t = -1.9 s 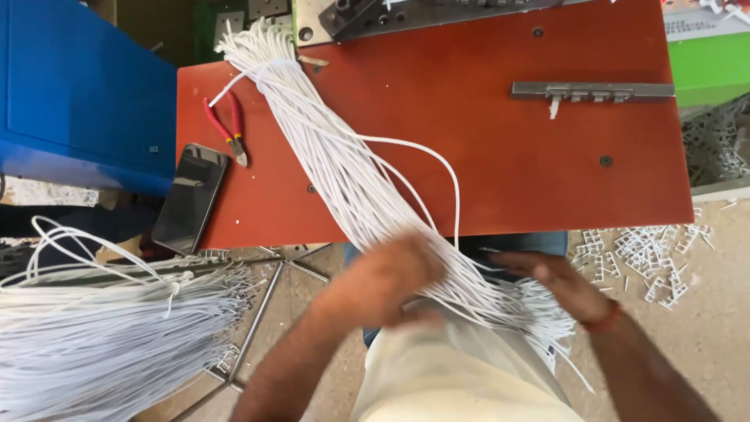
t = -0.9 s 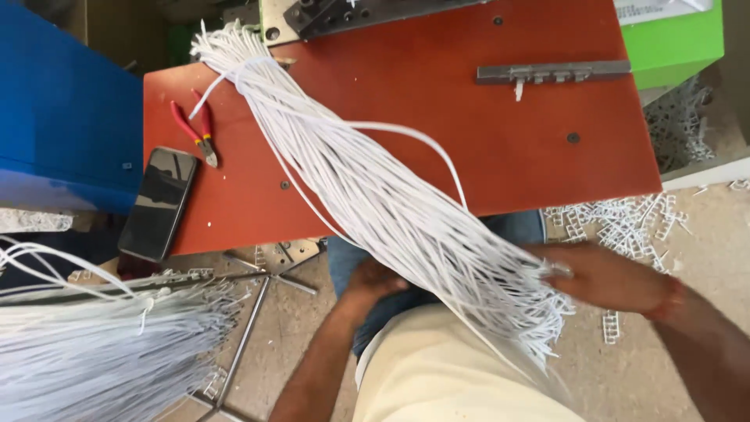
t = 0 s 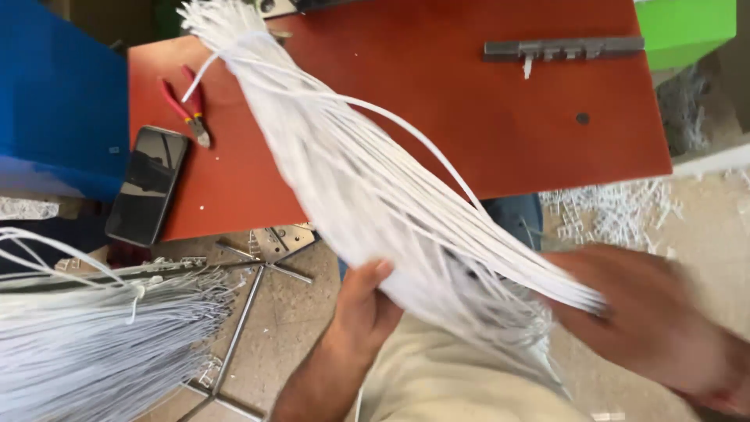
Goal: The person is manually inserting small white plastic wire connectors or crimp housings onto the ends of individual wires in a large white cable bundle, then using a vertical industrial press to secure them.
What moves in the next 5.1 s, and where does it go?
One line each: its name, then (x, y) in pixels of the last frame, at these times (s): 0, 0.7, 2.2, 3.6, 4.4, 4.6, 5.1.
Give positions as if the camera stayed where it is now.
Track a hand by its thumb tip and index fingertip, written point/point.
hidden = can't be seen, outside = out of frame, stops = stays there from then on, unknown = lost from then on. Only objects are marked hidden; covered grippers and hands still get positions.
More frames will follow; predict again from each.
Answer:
large white cable bundle: (369, 193) (362, 192) (355, 170) (361, 187) (338, 179) (319, 186) (325, 161)
left hand: (393, 260)/(400, 223) (367, 248)/(371, 225) (317, 155)/(338, 131) (320, 130)/(324, 128) (317, 130)/(330, 116) (298, 136)/(297, 129) (360, 182)/(364, 156)
right hand: (530, 290)/(531, 258) (549, 297)/(544, 264) (440, 235)/(427, 204) (643, 336)/(633, 319) (449, 237)/(448, 211) (437, 268)/(429, 236) (513, 268)/(506, 243)

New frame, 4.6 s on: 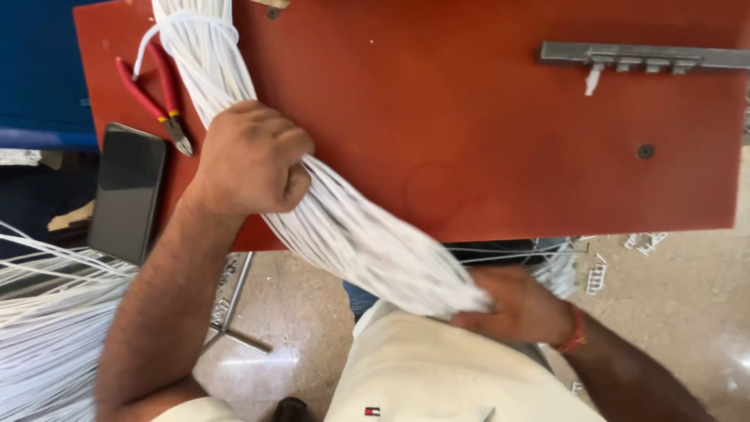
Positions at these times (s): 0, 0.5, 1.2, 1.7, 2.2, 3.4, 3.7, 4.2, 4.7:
large white cable bundle: (322, 211) (330, 189) (342, 175) (339, 189) stops
four white cables with connectors: hidden hidden hidden (549, 248) (569, 271) (569, 169) (543, 141) (571, 151) (569, 144)
left hand: (295, 159)/(293, 150) (373, 239)/(379, 202) (498, 264)/(493, 236) (562, 261)/(556, 246) (567, 285)/(575, 263) outside outside outside outside
right hand: (455, 310)/(448, 268) (539, 303)/(533, 269) (549, 276)/(546, 258) (581, 275)/(576, 241) outside/(562, 346) (537, 39)/(509, 65) (531, 34)/(487, 35) outside outside

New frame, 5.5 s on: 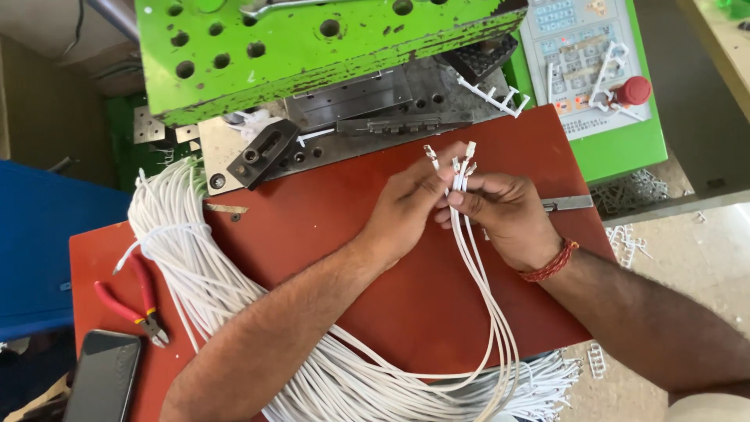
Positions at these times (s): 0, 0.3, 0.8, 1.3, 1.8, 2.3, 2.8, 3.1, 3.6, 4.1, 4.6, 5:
four white cables with connectors: (492, 299) (491, 292) (492, 287) (500, 291) (517, 289) (529, 282) (510, 270) (505, 275) (500, 277) (506, 265) stops
metal jig bar with white plastic stub: (553, 204) (553, 204) (553, 204) (503, 206) (293, 208) (266, 219) stops
dark metal jig bar: (404, 124) (404, 124) (404, 124) (404, 124) (404, 124) (420, 134) (430, 131) (429, 135) (430, 136) (434, 142) stops
left hand: (444, 169)/(462, 151) (433, 160)/(448, 140) (432, 156)/(448, 145) (423, 227)/(429, 215) (270, 231)/(264, 210) (393, 167)/(385, 149) (398, 182)/(385, 166) (397, 185)/(383, 169) (399, 191)/(385, 172) (399, 194)/(385, 176) stops
right hand: (458, 196)/(443, 185) (455, 196)/(441, 193) (461, 194)/(445, 191) (477, 193)/(460, 186) (481, 173)/(466, 169) (466, 180)/(468, 167) (425, 164)/(428, 151) (430, 182)/(428, 179) (420, 182)/(418, 174) (430, 178)/(432, 165) stops

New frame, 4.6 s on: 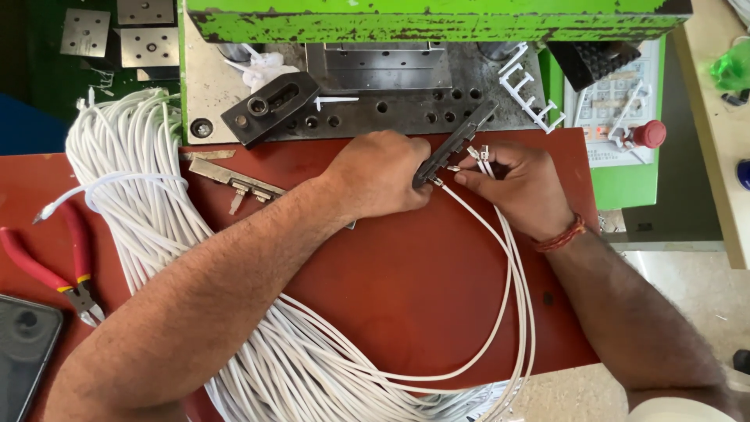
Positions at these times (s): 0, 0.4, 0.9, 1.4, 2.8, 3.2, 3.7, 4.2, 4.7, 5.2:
four white cables with connectors: (519, 287) (519, 286) (515, 282) (524, 284) (520, 284) (516, 293) (490, 262) (452, 215) stops
dark metal jig bar: (454, 143) (454, 143) (451, 144) (452, 146) (458, 149) (432, 153) (428, 103) hidden hidden hidden
left hand: (423, 193)/(408, 169) (425, 195)/(412, 170) (419, 196)/(407, 173) (417, 195)/(406, 175) (420, 198)/(407, 174) (449, 271)/(407, 255) (491, 184)/(496, 202) (428, 69)/(439, 97) (388, 63)/(373, 78) (388, 75)/(377, 50)
right hand: (461, 177)/(462, 171) (458, 180)/(463, 171) (472, 165)/(467, 159) (469, 171)/(470, 160) (462, 159)/(465, 128) (438, 162)/(439, 144) (419, 116)/(429, 92) (400, 4)/outside outside/(427, 7) (419, 31)/(420, 18)

